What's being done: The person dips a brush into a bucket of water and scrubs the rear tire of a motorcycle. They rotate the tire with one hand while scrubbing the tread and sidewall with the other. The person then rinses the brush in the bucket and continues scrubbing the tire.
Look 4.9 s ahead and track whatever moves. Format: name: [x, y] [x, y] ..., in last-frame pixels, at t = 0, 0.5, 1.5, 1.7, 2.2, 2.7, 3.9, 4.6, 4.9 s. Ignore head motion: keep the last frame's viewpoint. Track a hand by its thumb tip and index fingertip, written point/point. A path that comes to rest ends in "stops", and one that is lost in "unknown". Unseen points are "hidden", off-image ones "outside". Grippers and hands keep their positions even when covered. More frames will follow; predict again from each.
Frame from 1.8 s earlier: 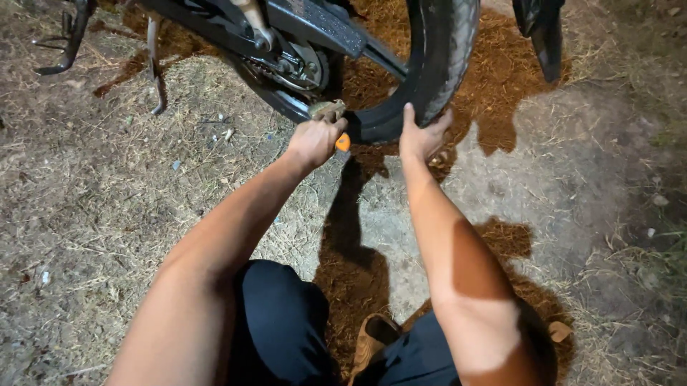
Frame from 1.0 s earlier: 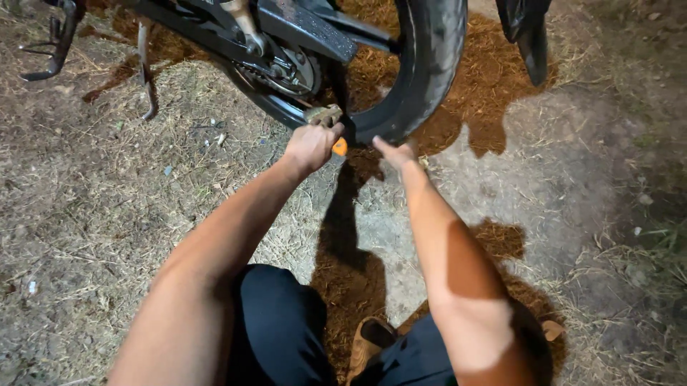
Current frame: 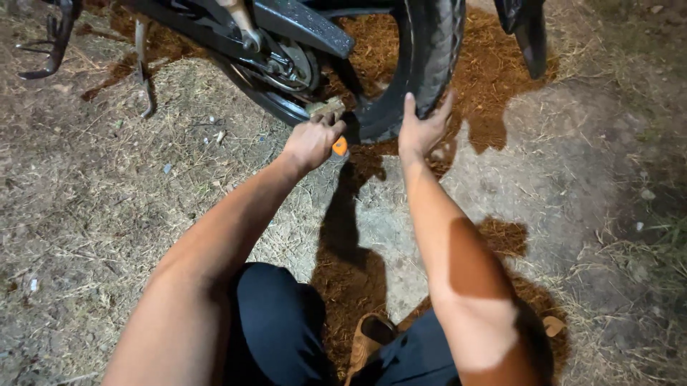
right hand: [407, 97]/[451, 88] [398, 122]/[425, 121] [384, 126]/[416, 123] [401, 106]/[458, 96] [399, 137]/[419, 128] [380, 145]/[399, 131] [421, 113]/[430, 106] [397, 135]/[414, 126] [395, 134]/[415, 123]

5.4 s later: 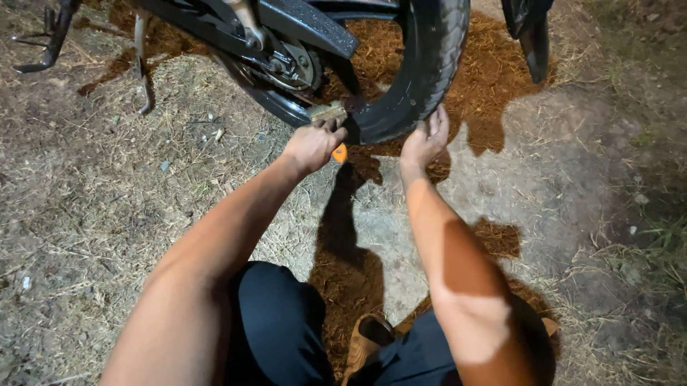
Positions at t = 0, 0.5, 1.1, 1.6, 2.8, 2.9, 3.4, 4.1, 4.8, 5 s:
orange-handled brush: [332, 124] [330, 125] [342, 112] [335, 135] [352, 129] [347, 127] [336, 116] [356, 116] [355, 122] [367, 126]
left hand: [326, 144]/[337, 135] [327, 145]/[336, 136] [341, 129]/[342, 121] [334, 146]/[336, 147] [337, 155]/[349, 146] [334, 152]/[346, 143] [331, 143]/[336, 133] [355, 141]/[362, 131] [354, 147]/[361, 139] [361, 152]/[370, 143]
right hand: [421, 116]/[441, 103] [412, 120]/[437, 114] [411, 122]/[444, 108] [422, 120]/[454, 103] [430, 89]/[471, 82] [425, 96]/[458, 99] [416, 81]/[467, 68] [410, 91]/[459, 79] [407, 112]/[442, 114] [421, 110]/[446, 109]

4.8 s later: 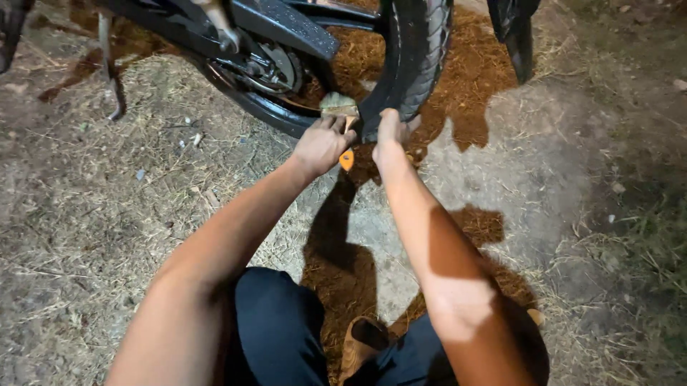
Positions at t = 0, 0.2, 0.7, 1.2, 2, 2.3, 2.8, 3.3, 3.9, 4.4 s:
orange-handled brush: [342, 120] [354, 124] [327, 122] [341, 102] [346, 100] [346, 109] [356, 102] [363, 113] [341, 99] [354, 94]
black motorcycle rear wheel: [401, 71] [413, 72] [414, 72] [413, 68] [417, 66] [410, 66] [415, 61] [413, 58] [411, 57] [409, 54]
left hand: [341, 145]/[349, 137] [349, 151]/[358, 142] [327, 149]/[328, 141] [342, 118]/[350, 101] [345, 112]/[349, 100] [347, 128]/[352, 122] [356, 125]/[361, 114] [351, 151]/[365, 132] [346, 117]/[352, 102] [358, 109]/[363, 98]
right hand: [395, 109]/[431, 112] [410, 107]/[435, 106] [430, 83]/[476, 73] [408, 90]/[451, 85] [412, 83]/[465, 68] [396, 91]/[441, 96] [426, 75]/[464, 67] [436, 62]/[486, 43] [423, 58]/[461, 54] [423, 45]/[470, 40]

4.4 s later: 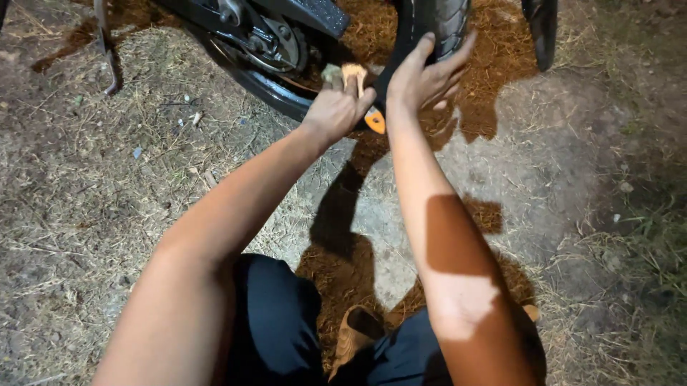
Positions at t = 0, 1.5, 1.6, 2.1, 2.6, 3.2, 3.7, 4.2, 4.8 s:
orange-handled brush: [354, 86] [359, 83] [356, 79] [358, 68] [370, 86] [382, 94] [363, 72] [347, 120] [340, 91]
black motorcycle rear wheel: [413, 45] [407, 49] [408, 49] [415, 59] [425, 63] [421, 59] [418, 54] [410, 60] [408, 62]
left hand: [357, 102]/[364, 90] [348, 118]/[359, 90] [344, 113]/[354, 86] [351, 89]/[360, 73] [366, 106]/[370, 93] [372, 127]/[389, 93] [357, 102]/[371, 88] [336, 140]/[359, 116] [344, 111]/[345, 96]
right hand: [429, 36]/[479, 31] outside [445, 3]/outside [406, 82]/[455, 77] [416, 85]/[466, 75] [443, 56]/[475, 44] [416, 72]/[458, 72] [420, 51]/[452, 56] [434, 63]/[455, 66]

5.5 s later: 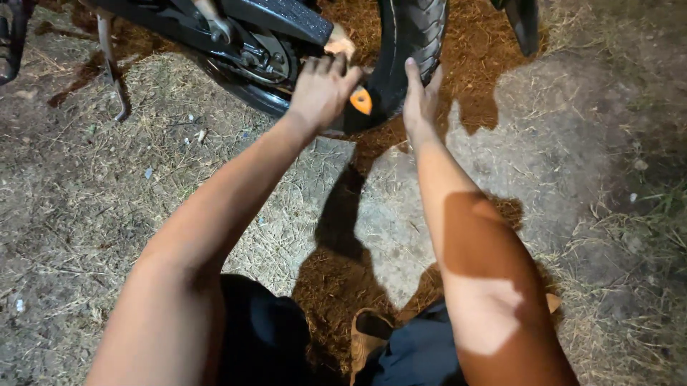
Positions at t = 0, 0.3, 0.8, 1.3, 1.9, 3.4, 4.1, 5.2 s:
orange-handled brush: [346, 59] [353, 105] [338, 122] [337, 93] [339, 94] [321, 109] [328, 109] [324, 122]
black motorcycle rear wheel: [399, 56] [397, 52] [396, 59] [392, 58] [388, 57] [385, 60] [387, 61] [378, 65]
left hand: [339, 88]/[359, 68] [352, 135]/[365, 110] [337, 148]/[346, 136] [342, 106]/[338, 94] [335, 111]/[349, 93] [332, 105]/[331, 106] [333, 109]/[331, 108] [329, 112]/[326, 115]
right hand: [412, 60]/[437, 57] [405, 63]/[436, 65] [419, 13]/[456, 15] [413, 27]/[451, 8] [408, 28]/[441, 7] [385, 120]/[400, 114] [402, 81]/[426, 67] [393, 108]/[402, 109]

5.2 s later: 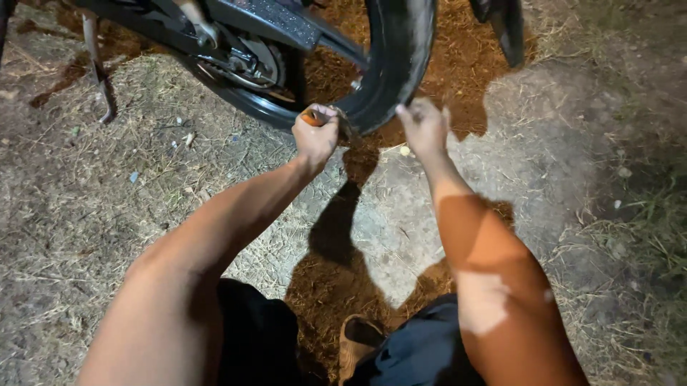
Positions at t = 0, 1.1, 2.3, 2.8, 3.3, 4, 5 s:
left hand: [335, 111]/[332, 115] [334, 111]/[333, 115] [343, 107]/[339, 108] [334, 112]/[328, 111] [340, 107]/[335, 110] [343, 120]/[345, 120] [346, 108]/[340, 111]
right hand: [398, 108]/[407, 110] [385, 134]/[402, 124] [415, 99]/[425, 82] [435, 36]/[438, 23] [397, 117]/[400, 116] outside [436, 33]/[438, 29]

